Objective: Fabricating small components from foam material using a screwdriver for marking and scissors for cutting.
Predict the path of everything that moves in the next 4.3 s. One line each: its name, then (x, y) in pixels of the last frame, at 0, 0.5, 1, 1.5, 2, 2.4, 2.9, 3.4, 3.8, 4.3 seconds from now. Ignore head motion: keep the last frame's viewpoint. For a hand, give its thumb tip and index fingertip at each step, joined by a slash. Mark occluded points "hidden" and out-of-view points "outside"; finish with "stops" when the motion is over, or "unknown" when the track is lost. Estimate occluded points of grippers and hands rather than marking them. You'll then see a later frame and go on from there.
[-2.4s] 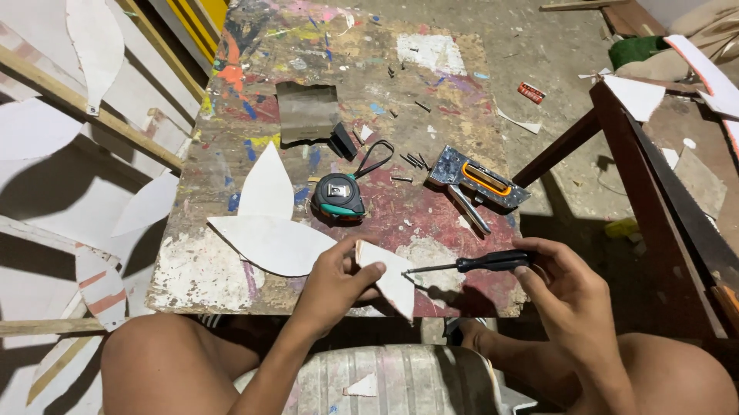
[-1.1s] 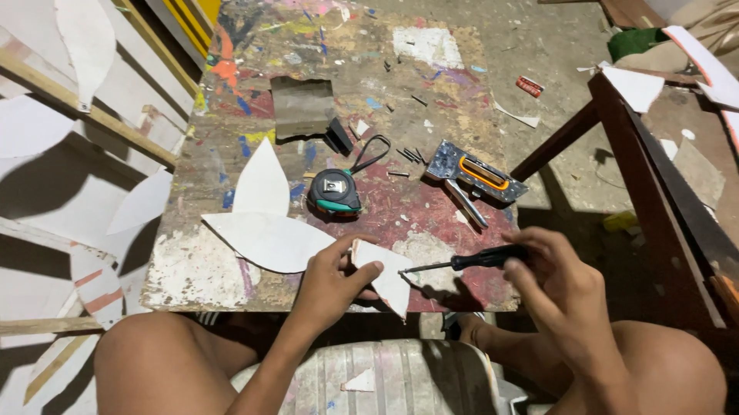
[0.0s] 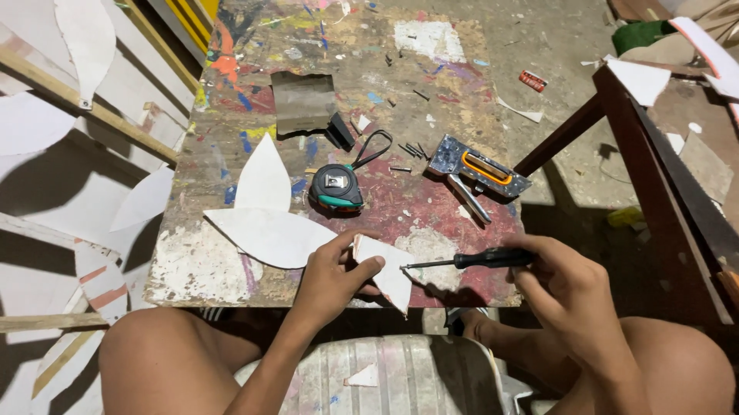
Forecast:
right hand: (519, 271)/(504, 243) (522, 251)/(512, 261) (515, 272)/(512, 245) (524, 247)/(512, 254) (516, 274)/(504, 251) (519, 251)/(508, 234) (517, 277)/(501, 262) (514, 253)/(507, 238) (506, 247)/(512, 254) (509, 260)/(509, 255)

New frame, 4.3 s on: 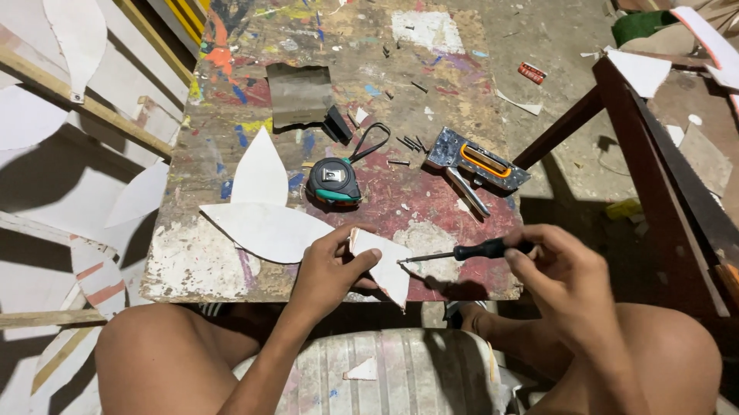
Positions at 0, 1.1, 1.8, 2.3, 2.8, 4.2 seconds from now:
left hand: (377, 251)/(377, 233) (379, 251)/(380, 233) (378, 247)/(373, 245) (380, 248)/(370, 253) (381, 248)/(372, 252) (380, 249)/(377, 249)
right hand: (508, 252)/(508, 248) (516, 265)/(509, 235) (518, 249)/(509, 239) (524, 233)/(510, 228) (520, 257)/(510, 233) (520, 241)/(524, 251)

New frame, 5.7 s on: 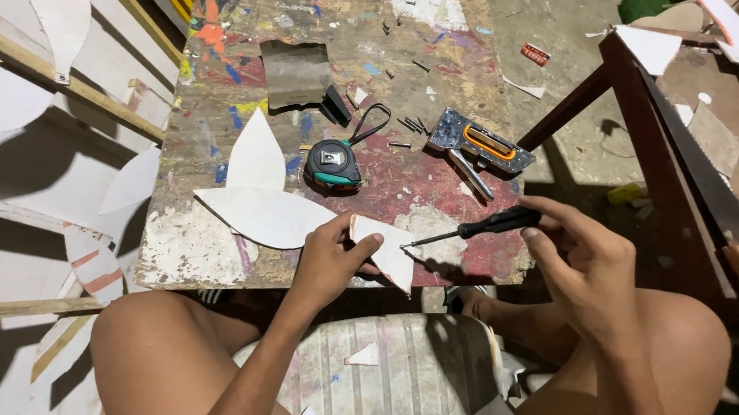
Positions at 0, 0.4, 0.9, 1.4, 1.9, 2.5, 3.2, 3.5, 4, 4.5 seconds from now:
right hand: (532, 233)/(524, 205) (525, 234)/(531, 217) (535, 241)/(524, 215) (527, 227)/(528, 209) (531, 223)/(535, 203) (535, 240)/(527, 203) (531, 238)/(529, 225) (530, 237)/(536, 210) (530, 230)/(534, 222) (522, 238)/(529, 208)

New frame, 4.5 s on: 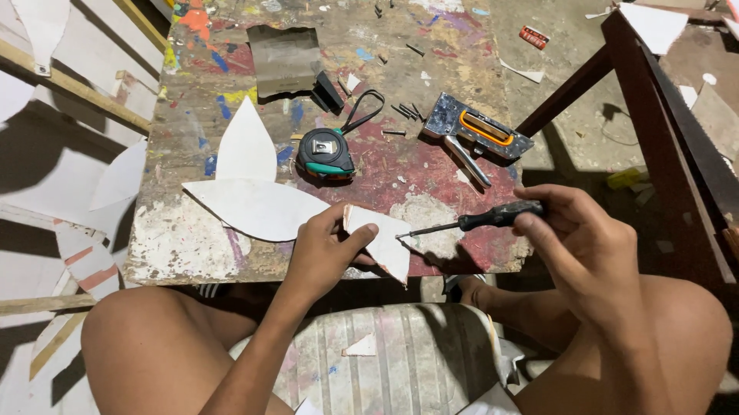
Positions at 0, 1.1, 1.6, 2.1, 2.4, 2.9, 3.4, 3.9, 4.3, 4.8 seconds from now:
left hand: (374, 226)/(372, 225) (375, 227)/(373, 223) (375, 227)/(373, 224) (374, 227)/(372, 226) (374, 227)/(372, 225) (374, 226)/(370, 227) (375, 228)/(362, 233) stops
right hand: (519, 225)/(526, 193) (511, 215)/(515, 218) (517, 213)/(517, 192) (511, 218)/(512, 216) (516, 238)/(506, 207) (515, 210)/(513, 227) (511, 227)/(507, 199) (503, 231)/(509, 211) (511, 221)/(505, 193) (509, 217)/(512, 211)

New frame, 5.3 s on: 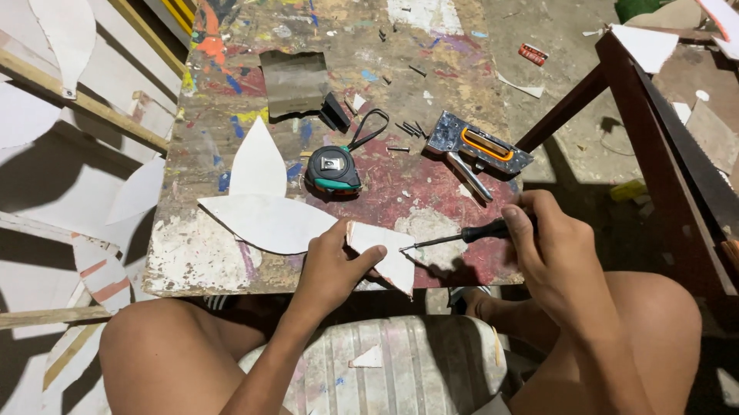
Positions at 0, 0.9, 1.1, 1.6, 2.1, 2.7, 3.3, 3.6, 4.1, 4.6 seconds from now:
black-handled screwdriver: (477, 233) (482, 247) (481, 241) (485, 246) (471, 260) (477, 273) stops
left hand: (382, 249)/(365, 248) (381, 249)/(366, 247) (382, 249)/(363, 248) (385, 248)/(367, 248) (380, 246)/(379, 227) (388, 250)/(390, 225) (390, 257)/(394, 235) stops
right hand: (510, 213)/(509, 214) (489, 233)/(500, 241) (492, 250)/(494, 229) (489, 257)/(496, 239) (479, 273)/(473, 259) (475, 285)/(482, 277) (478, 289)/(481, 267) (480, 289)/(480, 277) (478, 289)/(482, 269) (467, 285)/(474, 264)

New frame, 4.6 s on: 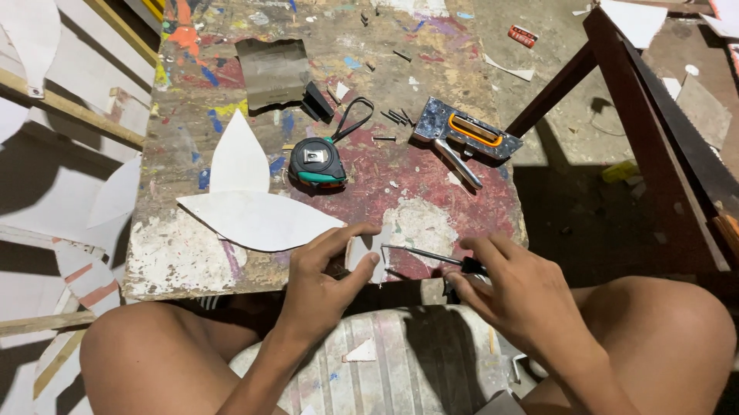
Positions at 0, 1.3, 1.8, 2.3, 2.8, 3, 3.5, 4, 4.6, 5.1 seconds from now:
black-handled screwdriver: (462, 263) (463, 253) (463, 261) (463, 256) (463, 258) (461, 256) (452, 263) (434, 262) hidden hidden
left hand: (375, 254)/(378, 230) (373, 258)/(375, 233) (375, 258)/(378, 230) (372, 258)/(376, 229) (374, 258)/(377, 231) (374, 258)/(376, 234) (374, 258)/(375, 234) (364, 253)/(368, 226) (370, 256)/(379, 238) (361, 240)/(358, 224)
right hand: (456, 275)/(463, 253) (465, 270)/(464, 246) (458, 275)/(462, 246) (460, 270)/(460, 250) (465, 272)/(458, 246) (460, 268)/(459, 251) (440, 272)/(444, 247) (429, 270)/(425, 256) (401, 262)/(413, 263) (395, 249)/(417, 264)

